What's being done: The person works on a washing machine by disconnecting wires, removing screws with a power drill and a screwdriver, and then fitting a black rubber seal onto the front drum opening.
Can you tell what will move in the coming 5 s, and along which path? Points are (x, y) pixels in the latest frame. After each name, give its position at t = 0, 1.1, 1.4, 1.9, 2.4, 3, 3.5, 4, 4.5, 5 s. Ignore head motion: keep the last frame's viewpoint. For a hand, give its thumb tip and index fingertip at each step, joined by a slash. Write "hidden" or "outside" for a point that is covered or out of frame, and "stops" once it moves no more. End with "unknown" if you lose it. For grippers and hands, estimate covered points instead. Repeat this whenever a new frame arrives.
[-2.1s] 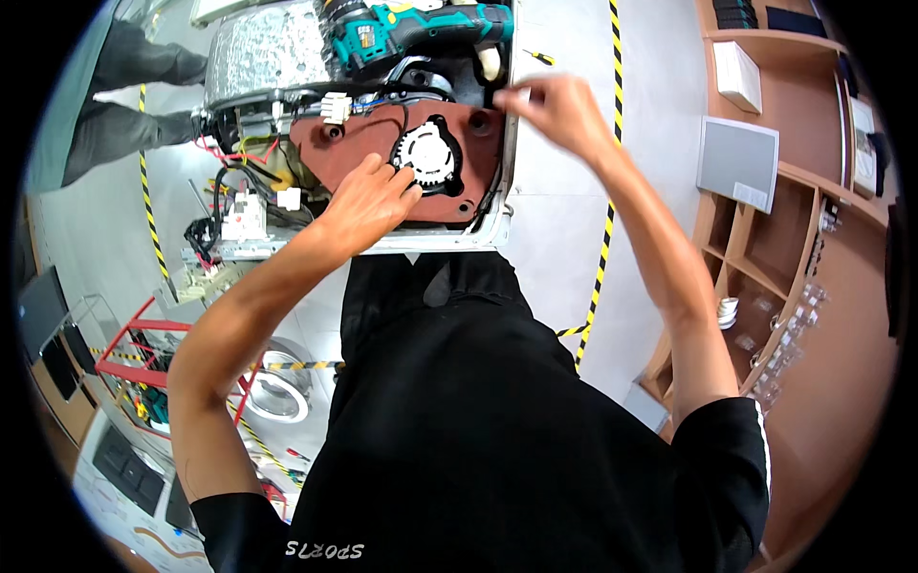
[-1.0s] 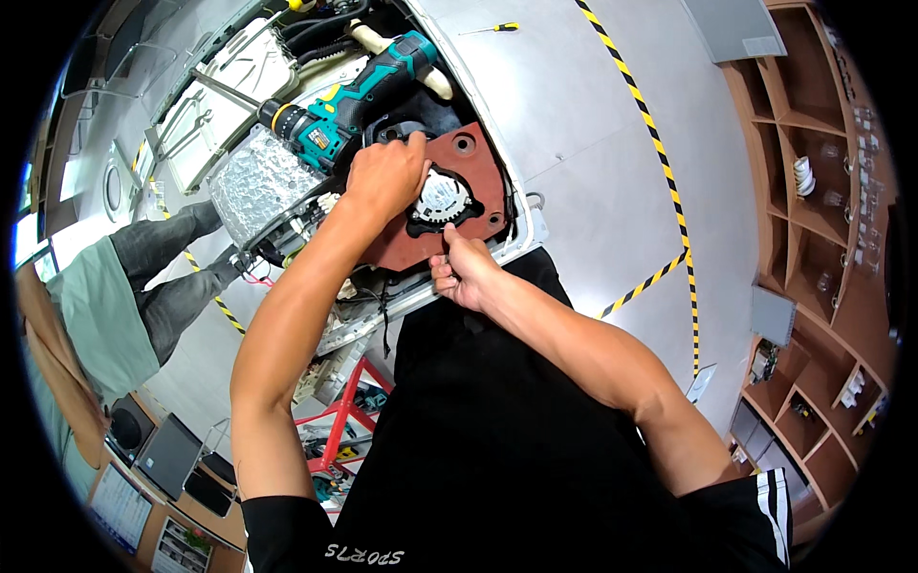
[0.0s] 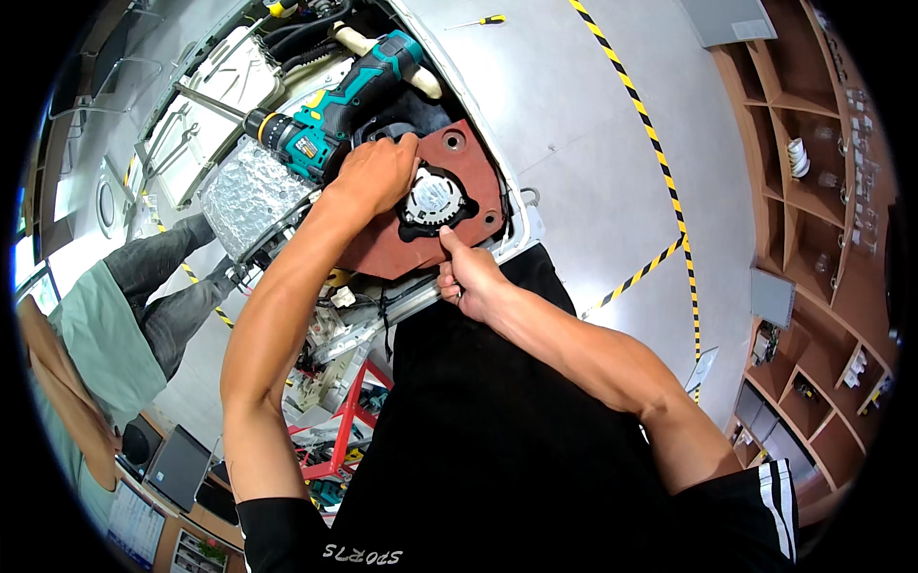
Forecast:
red-brown counterweight with white motor: (426, 203) (417, 199) (404, 204) stops
white plug on blue motor wire: hidden hidden hidden (371, 313) (359, 302) (346, 290) (346, 285) (345, 281) stops
white socket on black wire harness: (343, 297) (343, 297) (343, 297) (343, 297) (328, 313) (322, 316) (329, 304) (332, 291) (335, 290) (340, 286)
left hand: (416, 159)/(401, 154) (398, 141)/(394, 129) (329, 245)/(323, 233) (350, 327)/(340, 318) (348, 301)/(333, 281) (339, 306)/(325, 286) (344, 304)/(328, 282) (338, 297)/(330, 279) (312, 304)/(306, 278) (349, 235)/(335, 255)
right hand: (445, 227)/(449, 260) (447, 231)/(449, 253) (416, 181)/(419, 168) (425, 264)/(418, 256) (416, 277)/(413, 274) (359, 274)/(372, 274) (356, 272)/(371, 270) (352, 278)/(367, 274) (365, 287)/(357, 260) (429, 150)/(422, 137)

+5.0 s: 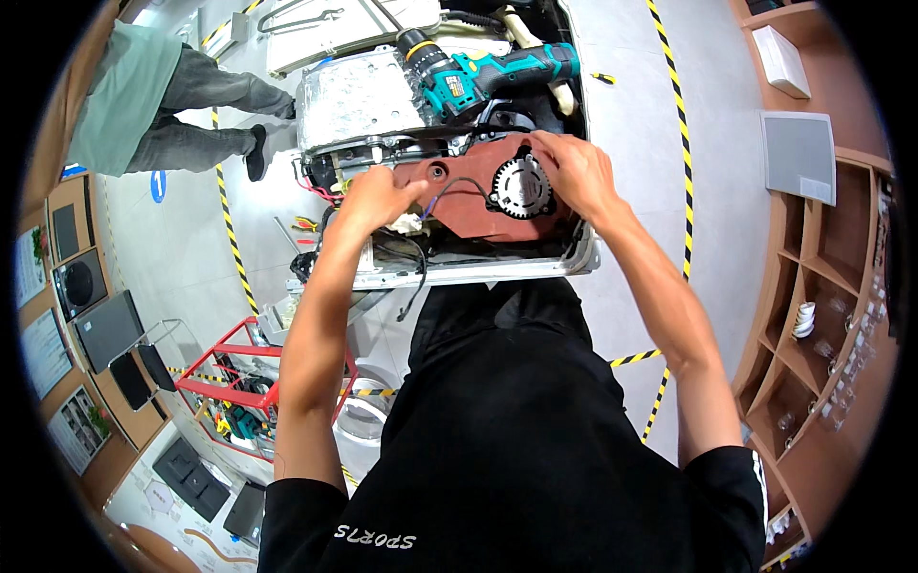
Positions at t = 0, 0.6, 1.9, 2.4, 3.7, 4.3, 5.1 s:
left hand: (422, 187)/(395, 199) (427, 181)/(407, 210) (452, 242)/(450, 180) (456, 238)/(451, 192) (467, 226)/(516, 236) (451, 241)/(448, 233) (454, 252)/(449, 238)
right hand: (538, 151)/(537, 138) (527, 151)/(537, 146) (625, 303)/(624, 309) (625, 261)/(623, 267) (481, 266)/(480, 252) (458, 176)/(455, 159) (458, 168)/(452, 157)

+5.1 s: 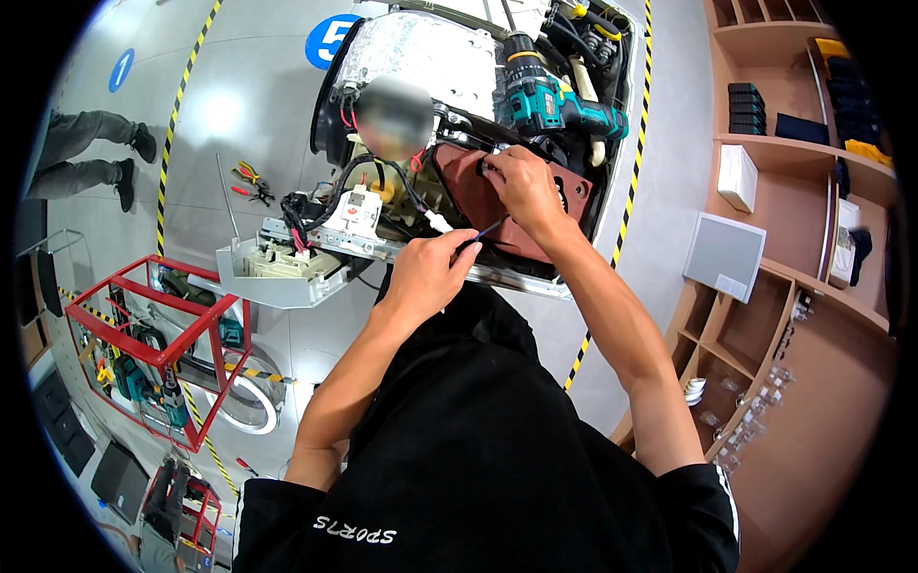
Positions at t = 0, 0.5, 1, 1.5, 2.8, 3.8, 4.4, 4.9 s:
silver bolt with washer: hidden hidden hidden (486, 267) (577, 188) (579, 189) stops
silver bolt with washer: hidden hidden hidden (485, 279) (507, 261) (504, 261) (513, 265) (552, 272)
left hand: (477, 249)/(472, 234) (476, 251)/(470, 235) (477, 251)/(472, 227) (469, 229)/(503, 231) (511, 264)/(520, 252) (507, 261)/(517, 251) (516, 263)/(519, 254) (540, 267)/(541, 266)
right hand: (492, 172)/(489, 161) (491, 171)/(496, 168) (488, 173)/(496, 170) (547, 203)/(549, 198) (580, 194)/(582, 194) (586, 193)/(588, 196) (580, 189)/(589, 190) (558, 282)/(561, 267)

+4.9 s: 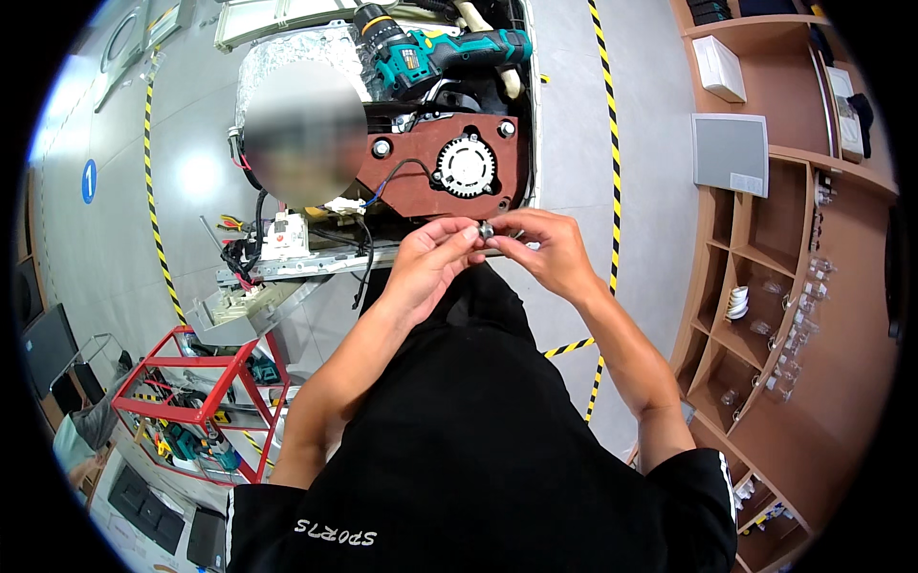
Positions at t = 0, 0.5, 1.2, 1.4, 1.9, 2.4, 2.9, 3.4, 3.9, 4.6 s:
silver bolt with washer: (485, 229) (508, 205) stops
left hand: (467, 228)/(474, 225) (457, 235)/(459, 221) (469, 215)/(477, 196) (471, 213)/(474, 203) (468, 209)/(472, 202) (467, 214)/(470, 198) (467, 214)/(469, 198) (468, 216)/(472, 199) (466, 221)/(470, 201) (466, 211)/(468, 204)
right hand: (495, 238)/(493, 220) (521, 209)/(519, 200) (514, 207)/(523, 205) stops

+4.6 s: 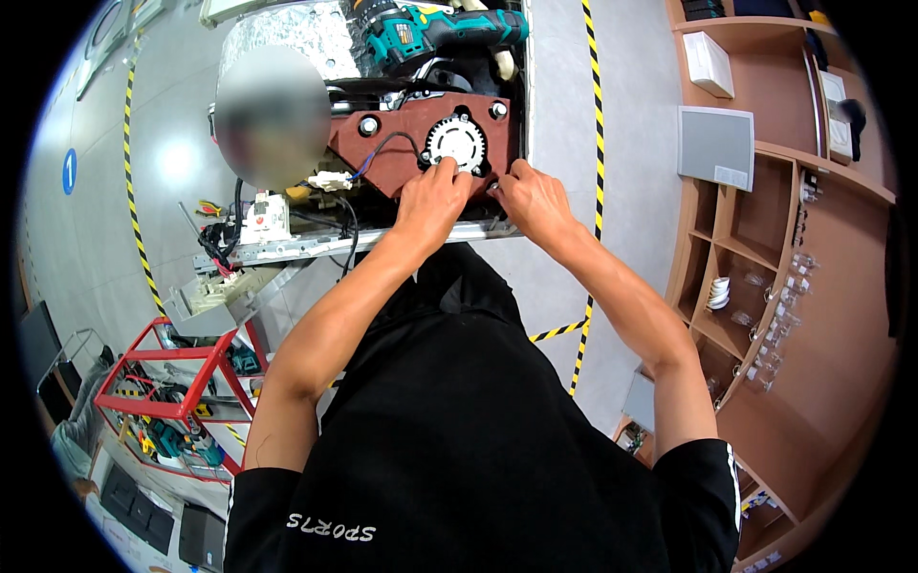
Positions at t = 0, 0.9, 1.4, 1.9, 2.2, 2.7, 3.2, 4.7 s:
teal cordless drill with long bit: (427, 32) (418, 40) (436, 12) (693, 172) (704, 212) (696, 192) (715, 67) (439, 23)
left hand: (453, 194)/(456, 186) (453, 244)/(460, 237) (442, 223)/(442, 210) (339, 138)/(337, 129) (363, 142)/(367, 124) (367, 136)/(376, 119) (373, 129)/(379, 119) (331, 357)/(325, 351)
right hand: (503, 193)/(511, 192) (452, 55)/(424, 13) (461, 40)/(450, 0) (677, 222)/(641, 180) (684, 263)/(656, 218) (674, 266)/(661, 223) (681, 212)/(663, 160) (490, 20)/outside

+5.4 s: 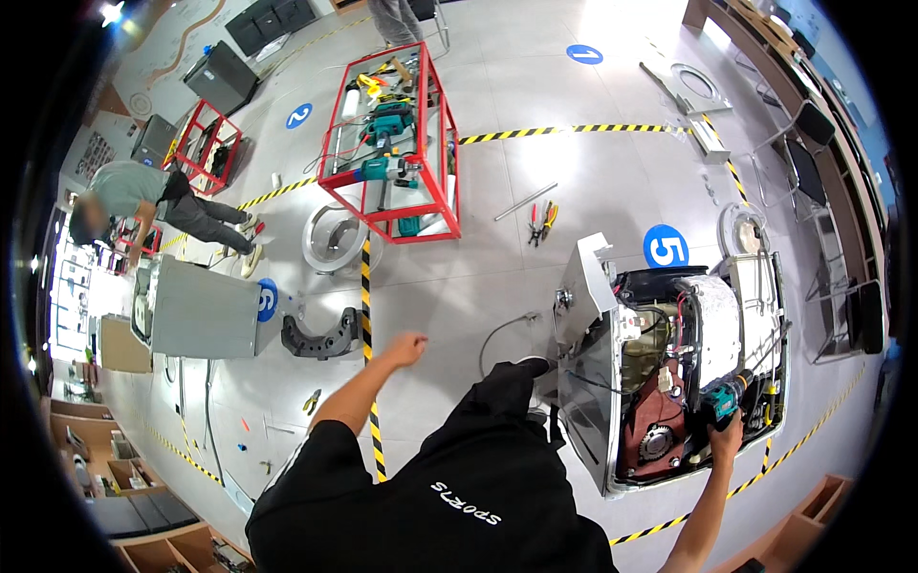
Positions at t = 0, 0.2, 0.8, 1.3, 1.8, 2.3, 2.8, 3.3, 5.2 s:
teal impact wrench with socket: (382, 169) (382, 169) (383, 170) (385, 135) (465, 190) (598, 554) outside (676, 544) (689, 435)
left hand: (421, 345)/(426, 341) (396, 282)/(392, 262) (375, 194)/(389, 157) (381, 150)/(378, 123) (434, 218)/(456, 175) (594, 571)/(590, 544) (619, 540)/(628, 536) (665, 451)/(666, 454) (628, 411)/(633, 412)
right hand: (710, 431)/(740, 406) (715, 431)/(750, 407) (573, 534)/(597, 536) (528, 506)/(550, 509) (558, 461)/(610, 469) (561, 534)/(618, 551) (605, 548)/(627, 540) (647, 519)/(657, 513) (658, 449)/(658, 444)

